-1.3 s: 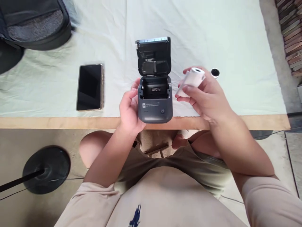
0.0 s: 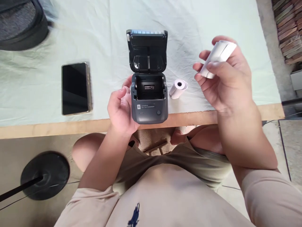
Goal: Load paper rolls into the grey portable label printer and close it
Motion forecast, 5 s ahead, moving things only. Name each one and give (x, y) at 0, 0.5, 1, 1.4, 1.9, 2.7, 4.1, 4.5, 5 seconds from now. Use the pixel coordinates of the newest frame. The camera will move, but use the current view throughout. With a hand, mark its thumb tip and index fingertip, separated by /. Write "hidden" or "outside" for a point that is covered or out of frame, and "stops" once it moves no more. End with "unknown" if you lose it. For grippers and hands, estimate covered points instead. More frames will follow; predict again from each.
thin white paper roll with wide black core: (218, 59) (155, 87) (150, 100) (151, 98) (151, 101) (153, 120) (235, 45) (197, 72) (197, 72)
left hand: (128, 82)/(136, 79) (147, 96)/(136, 79) (152, 100)/(136, 78) (153, 102)/(126, 72) (150, 98)/(131, 75) (128, 91)/(139, 85) (133, 86)/(138, 88) (133, 87)/(140, 87) unknown
right hand: (203, 67)/(213, 42) (162, 94)/(158, 90) (157, 102)/(163, 107) (156, 104)/(152, 100) (164, 84)/(161, 59) (159, 105)/(150, 90) (251, 35)/(229, 2) (193, 83)/(196, 62) (172, 95)/(166, 78)

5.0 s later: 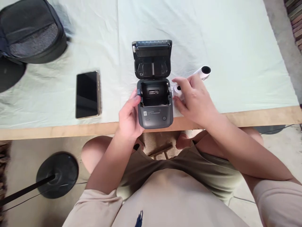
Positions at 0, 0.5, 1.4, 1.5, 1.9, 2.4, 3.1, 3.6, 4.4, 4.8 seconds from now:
grey portable label printer: (155, 102) (157, 104) (156, 103) (156, 100) (154, 103) (162, 94) (161, 95) (162, 95) (156, 97) (155, 94)
thick white paper roll with narrow core: (178, 90) (164, 89) (153, 106) (154, 107) (155, 119) (163, 112) (160, 110) (161, 110) (157, 114) (155, 99)
right hand: (176, 99)/(169, 83) (174, 98)/(170, 79) (173, 77)/(166, 48) (173, 77)/(164, 53) (153, 104)/(153, 78) (163, 93)/(170, 65) (163, 99)/(165, 72) (161, 100)/(166, 72) (159, 104)/(151, 75) (165, 86)/(179, 67)

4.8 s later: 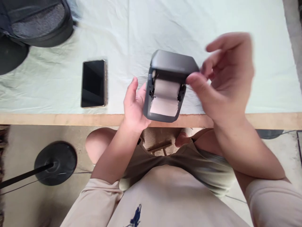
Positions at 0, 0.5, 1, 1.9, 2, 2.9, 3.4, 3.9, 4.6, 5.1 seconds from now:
grey portable label printer: (167, 87) (167, 93) (163, 91) (157, 90) (157, 90) (163, 91) (161, 90) (162, 92) (162, 95) (164, 96)
thick white paper roll with narrow core: (166, 92) (169, 93) (218, 59) (188, 85) stops
thin white paper roll with wide black core: (214, 72) (214, 72) (212, 72) (208, 73) (207, 73) (214, 51) (161, 86) (163, 98) (163, 110) (163, 111)
left hand: (134, 74)/(155, 85) (159, 86)/(162, 87) (151, 82)/(156, 88) (138, 79)/(148, 81) (142, 79)/(149, 81) (151, 82)/(157, 84) (152, 82)/(156, 88) (163, 100)/(157, 83) (137, 85)/(153, 75) (146, 87)/(150, 82)
right hand: (183, 77)/(200, 58) (177, 94)/(169, 84) (207, 76)/(207, 49) (202, 83)/(209, 59) (200, 82)/(202, 63) (196, 72)/(209, 26) (168, 92)/(168, 102) (176, 81)/(176, 68) (169, 97)/(160, 86) (173, 99)/(168, 87)

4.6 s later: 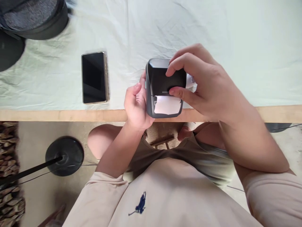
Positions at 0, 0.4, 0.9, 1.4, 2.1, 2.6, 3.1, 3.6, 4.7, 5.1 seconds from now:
grey portable label printer: (165, 88) (168, 90) (167, 87) (173, 92) (166, 86) (166, 88) (165, 88) (168, 88) (165, 88) (164, 87)
thick white paper roll with narrow core: (191, 81) (191, 81) (191, 81) (191, 81) (191, 81) (191, 75) (209, 67) (207, 62) (164, 88) (165, 85)
thin white paper roll with wide black core: (168, 105) (168, 106) (169, 88) (179, 92) (224, 61) (230, 58) stops
left hand: (139, 78)/(156, 66) (148, 81)/(153, 75) (142, 80)/(158, 64) (145, 80)/(161, 70) (139, 75)/(154, 72) (140, 76)/(154, 78) (139, 76)/(154, 77) (157, 84)/(157, 73) (165, 87)/(157, 75) (162, 86)/(156, 72)
right hand: (174, 91)/(164, 79) (177, 93)/(173, 80) (200, 62)/(204, 76) (182, 95)/(173, 81) (214, 72)/(225, 53) (186, 84)/(179, 67) (199, 69)/(202, 50) (191, 81)/(194, 48) (169, 97)/(168, 103) (172, 93)/(168, 96)

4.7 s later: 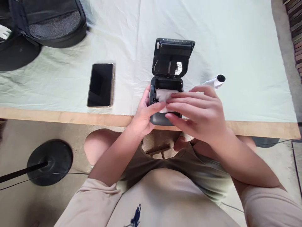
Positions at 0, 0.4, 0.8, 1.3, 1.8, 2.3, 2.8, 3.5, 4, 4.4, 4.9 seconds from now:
grey portable label printer: (166, 98) (166, 97) (166, 98) (166, 98) (167, 98) (166, 101) (167, 100) (173, 103) (165, 98) stops
thick white paper roll with narrow core: (166, 98) (167, 96) (166, 97) (167, 100) (168, 105) (166, 113) (166, 112) (175, 103) (207, 80) (191, 90) (191, 90)
left hand: (167, 98)/(160, 87) (164, 96)/(159, 84) (155, 88)/(160, 85) (168, 105)/(156, 82) (168, 109)/(151, 76) (150, 89)/(160, 78) (149, 90)/(157, 83) (165, 98)/(165, 83) (152, 90)/(158, 85) (151, 91)/(157, 85) (154, 90)/(156, 83)
right hand: (170, 106)/(169, 112) (172, 103)/(168, 105) (172, 104)/(167, 105) (184, 102)/(176, 105) (199, 74)/(196, 48) (170, 99)/(166, 82) (173, 99)/(176, 77) (180, 103)/(173, 92) (190, 90)/(198, 77) (189, 96)/(190, 79) (202, 87)/(204, 70)

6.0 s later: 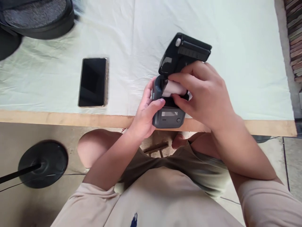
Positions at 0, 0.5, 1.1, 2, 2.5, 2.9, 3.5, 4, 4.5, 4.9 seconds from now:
grey portable label printer: (169, 100) (168, 98) (167, 98) (169, 98) (169, 101) (170, 101) (169, 99) (170, 101) (167, 99) (165, 95)
thin white paper roll with wide black core: (174, 89) (169, 94) (169, 101) (171, 104) (172, 118) (171, 117) (171, 97) (189, 94) (238, 72) (232, 77)
left hand: (164, 93)/(159, 80) (158, 90)/(159, 82) (168, 108)/(144, 74) (173, 109)/(151, 73) (148, 92)/(155, 76) (152, 93)/(153, 76) (145, 88)/(154, 76) (148, 87)/(161, 77) (145, 84)/(158, 75) (140, 83)/(155, 74)
right hand: (177, 92)/(165, 81) (176, 93)/(174, 98) (183, 85)/(180, 68) (205, 68)/(203, 26) (174, 101)/(166, 91) (179, 104)/(170, 92) (195, 83)/(199, 88) (196, 98)/(189, 76) (216, 83)/(228, 73) (192, 95)/(197, 72)

